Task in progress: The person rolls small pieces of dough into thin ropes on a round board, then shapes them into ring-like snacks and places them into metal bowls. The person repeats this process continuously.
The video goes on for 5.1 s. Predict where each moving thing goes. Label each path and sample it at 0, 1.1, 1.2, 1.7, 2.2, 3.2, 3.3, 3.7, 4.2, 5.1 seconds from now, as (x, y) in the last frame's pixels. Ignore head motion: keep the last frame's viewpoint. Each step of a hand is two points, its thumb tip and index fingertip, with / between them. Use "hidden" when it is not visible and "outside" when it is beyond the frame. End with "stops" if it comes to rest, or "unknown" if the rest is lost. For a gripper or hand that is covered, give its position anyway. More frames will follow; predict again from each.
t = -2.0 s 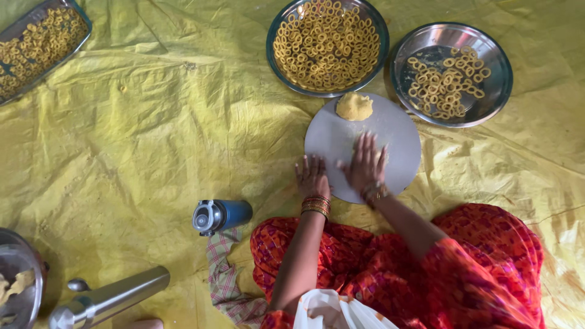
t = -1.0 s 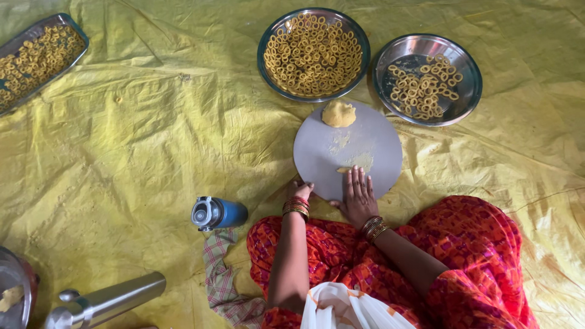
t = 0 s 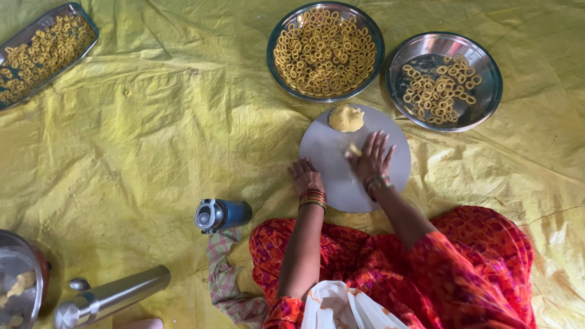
thin yellow dough rope: (364, 154) (366, 169) (366, 163) (365, 169) (358, 169) (355, 172) (353, 176) (364, 148) (361, 150) (356, 173)
left hand: (314, 174)/(306, 156) (307, 173)/(303, 153) (307, 175)/(302, 154) (312, 177)/(305, 153) (313, 179)/(305, 154) (308, 176)/(303, 153) (309, 177)/(303, 154) (319, 192)/(303, 156) (317, 192)/(304, 158) (307, 176)/(301, 154)
right hand: (346, 150)/(375, 131) (340, 199)/(353, 168) (334, 186)/(352, 154) (332, 190)/(351, 160) (327, 192)/(343, 161) (327, 200)/(342, 168) (329, 210)/(345, 178) (346, 144)/(373, 126) (340, 156)/(365, 135) (366, 180)/(366, 170)

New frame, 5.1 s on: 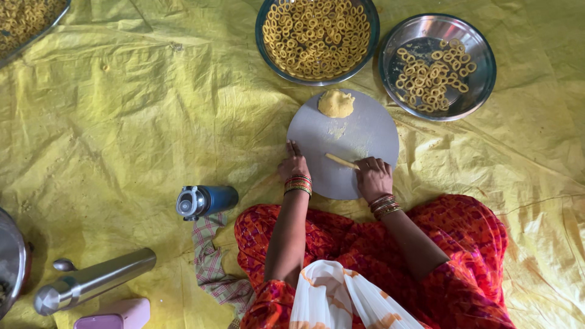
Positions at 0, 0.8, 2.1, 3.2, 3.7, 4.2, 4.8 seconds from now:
thin yellow dough rope: (346, 163) (339, 174) (356, 165) hidden hidden (346, 150) (348, 147)
left hand: (296, 163)/(290, 140) (332, 177)/(334, 176) (304, 166)/(302, 156) (307, 172)/(305, 166) (304, 169)/(304, 164) stops
right hand: (356, 170)/(357, 160) (341, 175)/(338, 169) (344, 175)/(354, 160) (317, 176)/(339, 148) (316, 179)/(333, 147) (326, 154)/(353, 131) (330, 146)/(358, 125)

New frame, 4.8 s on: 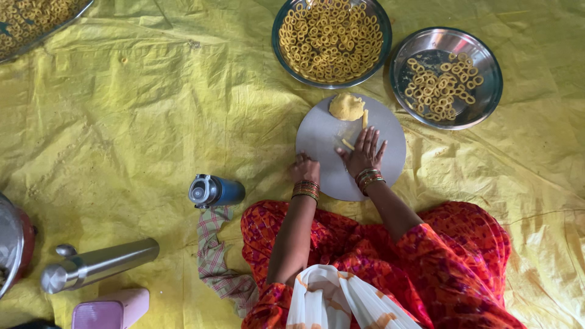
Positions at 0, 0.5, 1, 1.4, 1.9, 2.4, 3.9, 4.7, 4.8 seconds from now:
thin yellow dough rope: (355, 149) (342, 176) (355, 170) (353, 149) (349, 147) (352, 154) (350, 152) (349, 166) (349, 165)
right hand: (336, 148)/(365, 128) (347, 182)/(349, 166) (342, 189)/(355, 165) (322, 161)/(336, 128) (318, 166)/(327, 130) (325, 179)/(330, 147) (330, 180)/(343, 145) (353, 179)/(355, 161) (356, 170)/(358, 154)

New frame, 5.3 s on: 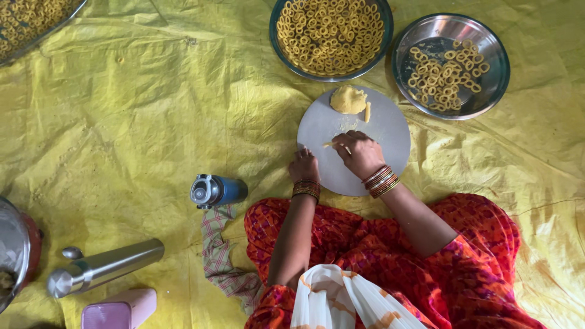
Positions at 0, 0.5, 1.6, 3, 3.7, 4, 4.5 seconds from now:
thin yellow dough rope: (345, 144) (354, 157) (349, 160) (360, 137) (352, 159) (354, 149) (356, 146)
left hand: (311, 159)/(307, 154) (313, 161)/(312, 155) (314, 164)/(311, 157) (311, 161)/(308, 153) (311, 165)/(308, 157) (311, 164)/(309, 155) (316, 174)/(310, 152)
right hand: (338, 147)/(337, 143) (349, 185)/(365, 158) (340, 195)/(359, 163) (356, 150)/(381, 126) (333, 182)/(349, 152) (334, 160)/(359, 136) (334, 155)/(358, 129)

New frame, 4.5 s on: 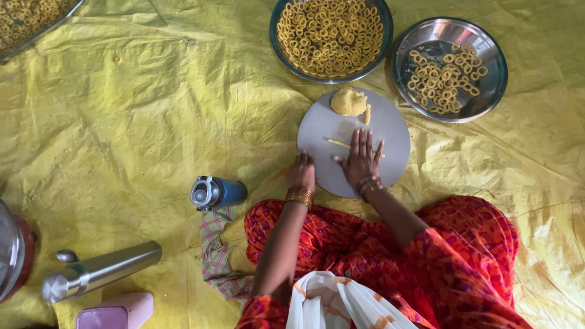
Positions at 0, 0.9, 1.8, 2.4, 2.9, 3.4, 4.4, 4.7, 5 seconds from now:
thin yellow dough rope: (356, 148) (349, 165) (354, 147) (348, 154) (349, 147) (350, 146) (344, 169) (351, 146) (347, 161)
left hand: (316, 177)/(309, 155) (293, 167)/(294, 151) (301, 171)/(302, 156) (298, 169)/(303, 153) (299, 173)/(302, 155) (297, 171)/(301, 155) (292, 171)/(296, 154) stops
right hand: (333, 157)/(357, 132) (315, 186)/(331, 158) (309, 150)/(330, 124) (302, 166)/(319, 138) (312, 150)/(335, 125) (314, 151)/(335, 126) (305, 186)/(313, 156) (311, 147)/(331, 122) (308, 179)/(324, 148)

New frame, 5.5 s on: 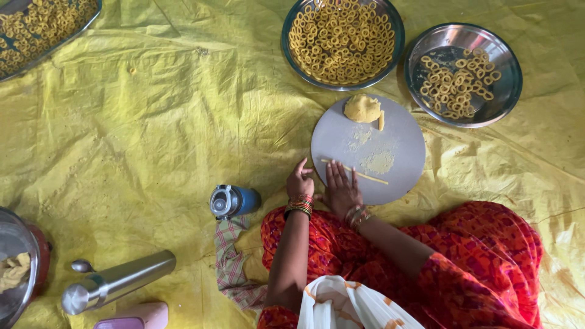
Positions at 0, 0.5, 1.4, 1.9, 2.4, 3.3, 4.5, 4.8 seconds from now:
thin yellow dough rope: (355, 172) (357, 163) (360, 156) (358, 161) (359, 165) (362, 166) (364, 173) (369, 156)
right hand: (316, 193)/(330, 162) (323, 187)/(342, 158) (336, 160)/(358, 136) (336, 172)/(356, 146) (341, 181)/(359, 155) (346, 185)/(366, 159) (360, 201)/(379, 172) (364, 158)/(386, 134)

